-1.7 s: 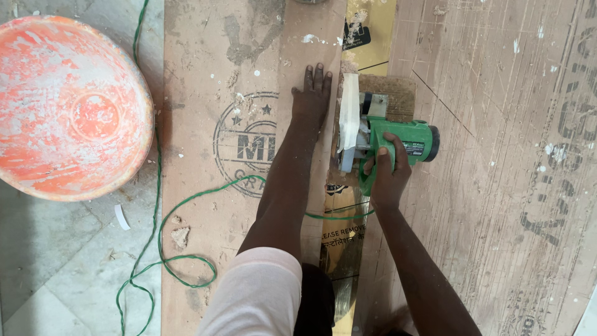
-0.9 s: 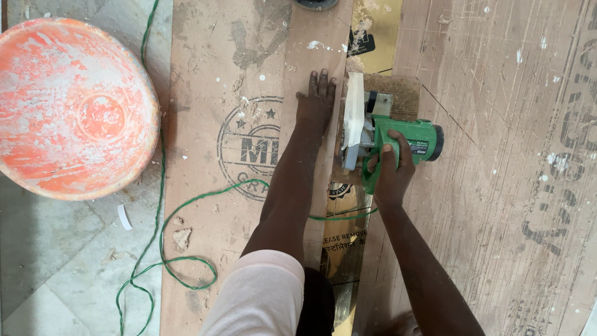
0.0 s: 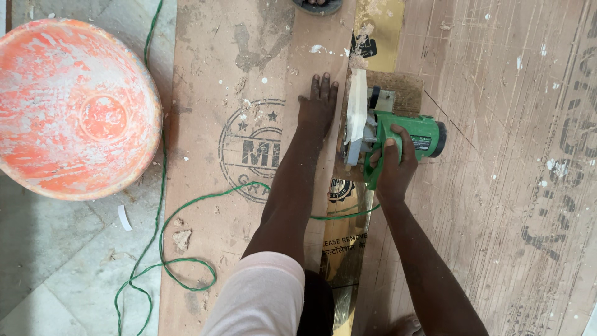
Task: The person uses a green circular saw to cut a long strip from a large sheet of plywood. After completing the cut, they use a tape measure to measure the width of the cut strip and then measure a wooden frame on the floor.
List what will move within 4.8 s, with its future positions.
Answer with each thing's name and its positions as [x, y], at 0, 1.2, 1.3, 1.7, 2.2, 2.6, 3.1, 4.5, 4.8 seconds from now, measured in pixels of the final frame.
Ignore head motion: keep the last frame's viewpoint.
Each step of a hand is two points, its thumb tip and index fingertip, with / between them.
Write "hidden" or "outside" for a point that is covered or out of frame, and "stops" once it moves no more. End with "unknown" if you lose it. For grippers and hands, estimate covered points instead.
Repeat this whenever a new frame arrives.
green circular saw: [389, 129] [390, 114] [390, 113] [391, 109] [392, 103] [392, 99] [393, 94] [402, 68] [404, 61]
left hand: [326, 105]/[335, 81] [327, 105]/[335, 81] [325, 108]/[335, 81] [326, 107]/[335, 81] [326, 105]/[335, 81] [325, 107]/[335, 81] [326, 106]/[337, 77] [329, 94]/[343, 30] [330, 85]/[345, 20]
right hand: [391, 141]/[391, 127] [393, 124]/[393, 112] [394, 123]/[393, 110] [395, 118]/[394, 106] [396, 112]/[396, 100] [396, 108]/[395, 96] [397, 102]/[397, 91] [399, 85]/[399, 72] [400, 80]/[401, 68]

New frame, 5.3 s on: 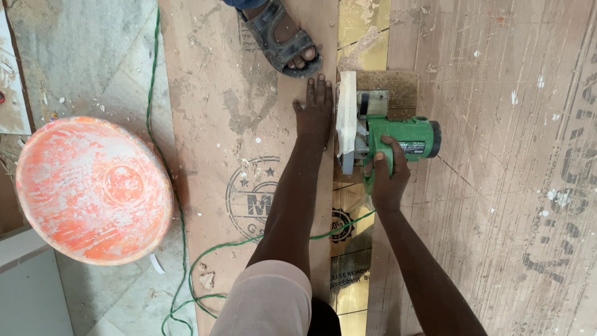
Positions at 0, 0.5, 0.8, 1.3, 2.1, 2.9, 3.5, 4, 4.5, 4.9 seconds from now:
green circular saw: [382, 132] [382, 121] [384, 115] [389, 102] [381, 107] [383, 96] [386, 82] [386, 73] [387, 66] [388, 62]
left hand: [325, 111]/[328, 78] [322, 131]/[327, 83] [322, 138]/[327, 82] [327, 140]/[331, 76] [322, 146]/[327, 81] [312, 25]/outside outside [319, 5]/outside [320, 9]/outside [321, 9]/outside
right hand: [379, 154]/[381, 138] [378, 147]/[382, 131] [379, 143]/[383, 128] [382, 135]/[384, 124] [381, 131]/[382, 117] [383, 120]/[384, 106] [384, 114]/[386, 99] [383, 106]/[387, 91] [384, 100]/[387, 84] [384, 94]/[387, 79]

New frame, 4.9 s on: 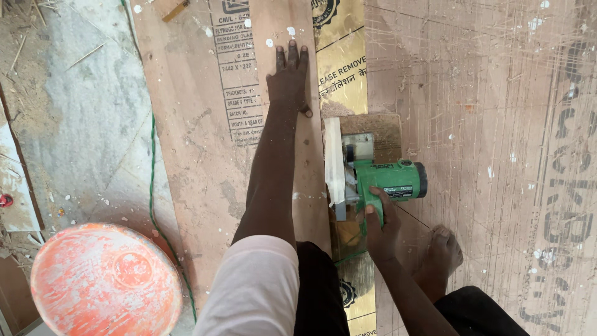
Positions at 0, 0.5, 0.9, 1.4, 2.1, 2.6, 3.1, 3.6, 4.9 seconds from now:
green circular saw: [369, 175] [369, 171] [369, 166] [369, 160] [368, 152] [367, 145] [364, 134] [365, 128] [364, 110]
right hand: [369, 207]/[370, 190] [369, 203]/[370, 186] [370, 199]/[371, 181] [369, 191]/[370, 174] [368, 183]/[369, 165] [369, 174]/[370, 158] [368, 164]/[369, 149] [368, 156]/[368, 141] [367, 137]/[367, 121]

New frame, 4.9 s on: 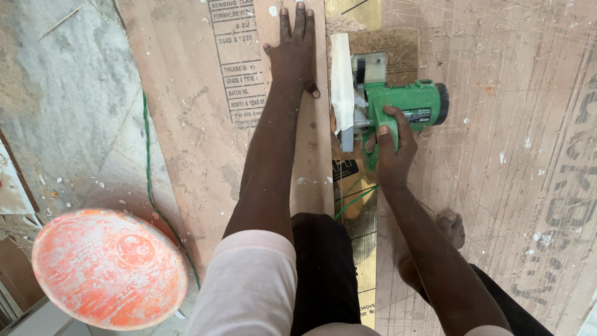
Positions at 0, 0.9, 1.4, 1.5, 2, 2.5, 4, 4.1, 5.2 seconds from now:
green circular saw: [382, 97] [380, 81] [379, 73] [379, 70] [379, 60] [380, 51] [377, 26] [378, 26] [379, 7]
left hand: [313, 94]/[308, 9] [314, 93]/[309, 10] [314, 94]/[311, 16] [314, 93]/[311, 16] [315, 94]/[309, 10] [313, 94]/[309, 9] [304, 18]/outside [304, 22]/outside [300, 23]/outside
right hand: [384, 127]/[384, 109] [383, 109]/[383, 92] [384, 96]/[384, 79] [384, 94]/[385, 76] [383, 84]/[385, 68] [383, 76]/[384, 59] [382, 54]/[381, 36] [383, 52]/[383, 35] [384, 35]/[383, 17]

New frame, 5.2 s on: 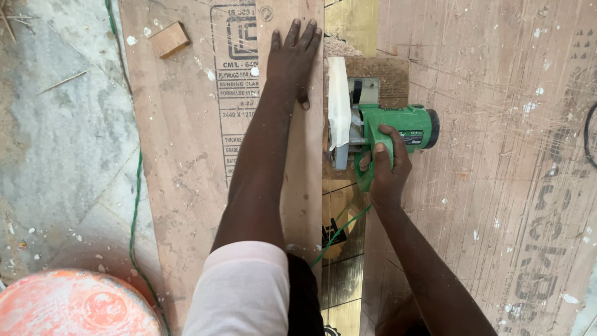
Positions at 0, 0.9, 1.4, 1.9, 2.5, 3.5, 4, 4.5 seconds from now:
green circular saw: [375, 120] [376, 105] [377, 99] [378, 91] [376, 84] [379, 73] [379, 63] [378, 52]
left hand: [300, 106]/[318, 29] [305, 51]/[315, 16] [303, 85]/[314, 12] [301, 85]/[313, 14] [303, 94]/[314, 11] [302, 93]/[315, 9] [305, 97]/[315, 8] [305, 98]/[315, 9]
right hand: [379, 144]/[378, 128] [381, 127]/[380, 111] [381, 120]/[380, 104] [383, 111]/[382, 96] [382, 102]/[381, 87] [384, 86]/[383, 72] [384, 75]/[381, 61] [383, 65]/[381, 51]

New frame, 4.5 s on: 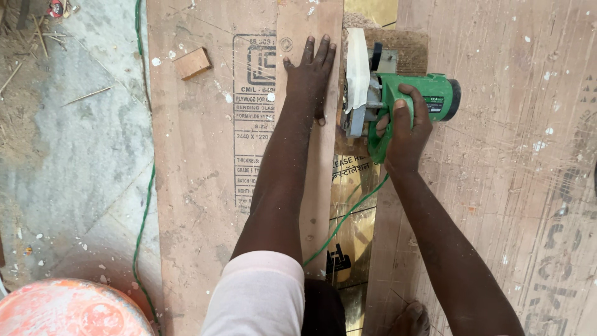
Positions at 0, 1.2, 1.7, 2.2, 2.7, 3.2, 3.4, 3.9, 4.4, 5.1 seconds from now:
green circular saw: [395, 90] [382, 79] [382, 73] [386, 67] [388, 61] [388, 56] [386, 52] [384, 43] [384, 38] [385, 26]
left hand: [320, 124]/[334, 43] [325, 77]/[335, 44] [325, 82]/[336, 43] [325, 87]/[335, 45] [319, 113]/[332, 39] [329, 57]/[334, 30] [326, 70]/[333, 30] [329, 63]/[336, 26] stops
right hand: [400, 102]/[398, 88] [400, 83]/[395, 71] [401, 75]/[397, 62] [402, 69]/[399, 56] [403, 61]/[400, 48] [405, 55]/[401, 43] [405, 53]/[401, 40] [404, 42]/[401, 30] [407, 35]/[401, 22] [409, 23]/[403, 11]

